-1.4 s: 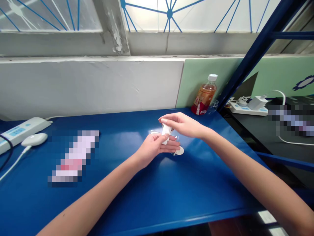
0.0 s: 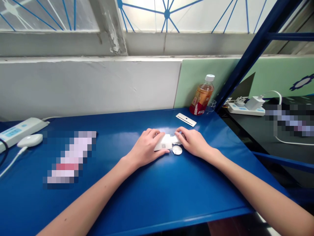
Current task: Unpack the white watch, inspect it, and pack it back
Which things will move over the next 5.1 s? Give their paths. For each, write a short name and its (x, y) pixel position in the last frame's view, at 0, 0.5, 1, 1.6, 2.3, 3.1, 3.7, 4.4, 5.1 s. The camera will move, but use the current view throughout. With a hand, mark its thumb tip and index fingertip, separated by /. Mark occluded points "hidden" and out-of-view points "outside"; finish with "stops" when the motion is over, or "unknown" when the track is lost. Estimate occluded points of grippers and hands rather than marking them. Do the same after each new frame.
left hand: (168, 151)/(165, 135) (168, 151)/(167, 136) (168, 150)/(166, 136) (167, 149)/(166, 136) (168, 149)/(166, 132) (167, 148)/(164, 132) (167, 148)/(160, 131) (159, 140)/(161, 132) (159, 141)/(161, 132)
right hand: (177, 134)/(176, 135) (180, 145)/(173, 142) (178, 143)/(175, 142) (173, 145)/(170, 140) (175, 143)/(168, 130) (177, 136)/(171, 133) (173, 144)/(167, 140) (172, 147)/(168, 144) (170, 144)/(169, 147)

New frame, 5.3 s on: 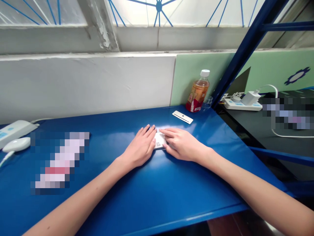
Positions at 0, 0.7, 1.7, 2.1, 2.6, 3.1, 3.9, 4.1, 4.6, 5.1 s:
white wristwatch: hidden hidden (167, 135) (162, 140) (162, 140) (162, 140) (161, 136) stops
clear plastic pouch with white card and round tag: (158, 140) (156, 141) (167, 140) (163, 144) (161, 143) (162, 144) (160, 139) stops
left hand: (155, 140)/(157, 130) (157, 150)/(153, 133) (154, 144)/(152, 123) (160, 159)/(156, 132) (157, 159)/(155, 131) (157, 164)/(153, 129) (151, 146)/(155, 132) (155, 151)/(154, 134) (152, 149)/(152, 132) (152, 151)/(151, 133)
right hand: (165, 145)/(164, 144) (170, 142)/(162, 133) (175, 122)/(174, 129) (169, 140)/(166, 127) (170, 155)/(164, 127) (172, 158)/(166, 128) (169, 142)/(168, 131) (170, 140)/(171, 137) (170, 145)/(165, 127) (170, 149)/(166, 128)

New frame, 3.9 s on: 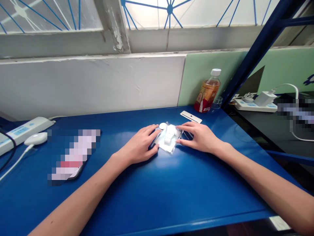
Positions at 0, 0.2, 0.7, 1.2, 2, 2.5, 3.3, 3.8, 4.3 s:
left hand: (158, 145)/(163, 131) (163, 150)/(162, 132) (160, 147)/(159, 130) (160, 150)/(158, 132) (160, 144)/(159, 120) (160, 144)/(158, 127) (163, 148)/(160, 130) stops
right hand: (177, 141)/(176, 130) (178, 139)/(179, 137) (178, 144)/(173, 126) (179, 148)/(173, 127) (180, 130)/(177, 126) (180, 137)/(174, 126) (177, 142)/(175, 130) (179, 138)/(173, 130) (178, 136)/(172, 131)

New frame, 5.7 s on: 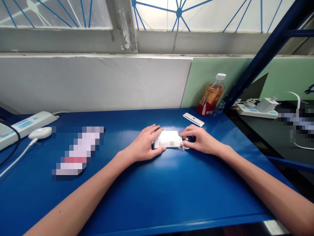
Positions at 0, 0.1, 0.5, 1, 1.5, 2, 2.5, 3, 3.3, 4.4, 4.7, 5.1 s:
white wristwatch: hidden hidden (183, 135) (182, 139) (187, 140) (182, 135) (200, 121) (204, 120) (201, 120) (193, 120) (176, 112) (170, 116)
clear plastic pouch with white card and round tag: (168, 139) (168, 139) (167, 138) (167, 138) (167, 139) (166, 138) (167, 139) (167, 139) (167, 139) (169, 140) (169, 141) (156, 132)
left hand: (165, 148)/(163, 130) (164, 148)/(163, 130) (164, 147)/(164, 131) (167, 147)/(165, 130) (166, 147)/(166, 133) (167, 146)/(165, 133) (166, 147)/(164, 132) (166, 148)/(165, 132) (166, 148)/(165, 132) (169, 149)/(167, 132) (170, 148)/(168, 132) (168, 135)/(168, 134)
right hand: (181, 143)/(178, 139) (181, 142)/(177, 138) (186, 137)/(182, 133) (179, 144)/(176, 137) (187, 145)/(186, 138) (182, 138)/(180, 136) (195, 119)/(192, 118) (192, 123)/(195, 119) (199, 113)/(196, 122) (196, 109)/(180, 112) (176, 101)/(160, 104) (173, 104)/(159, 106)

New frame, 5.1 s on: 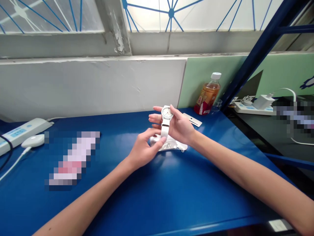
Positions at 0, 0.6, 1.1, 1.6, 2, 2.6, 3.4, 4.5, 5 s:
left hand: (166, 138)/(166, 136) (176, 129)/(185, 134) (173, 132)/(184, 138) (174, 133)/(185, 138) (173, 132)/(183, 137) (174, 132)/(184, 137) (176, 131)/(185, 138) (177, 133)/(190, 141) (176, 135)/(186, 137)
right hand: (170, 106)/(155, 108) (172, 103)/(157, 106) (171, 103)/(154, 112) (171, 104)/(154, 113) (171, 104)/(155, 112) (172, 105)/(154, 113) (169, 108)/(158, 109) (177, 100)/(155, 113) (176, 99)/(155, 111)

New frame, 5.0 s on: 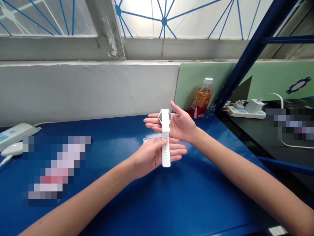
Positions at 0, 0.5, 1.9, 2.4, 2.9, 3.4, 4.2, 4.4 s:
left hand: (169, 140)/(180, 142) (170, 140)/(181, 143) (166, 132)/(171, 131) (171, 134)/(171, 138) (167, 129)/(174, 136) (166, 126)/(173, 137) (166, 132)/(173, 137) (165, 128)/(170, 132)
right hand: (169, 104)/(148, 116) (170, 104)/(149, 116) (164, 108)/(159, 115) (157, 114)/(153, 123) (163, 106)/(151, 114) (173, 100)/(153, 110) (175, 101)/(153, 111) (173, 100)/(156, 109)

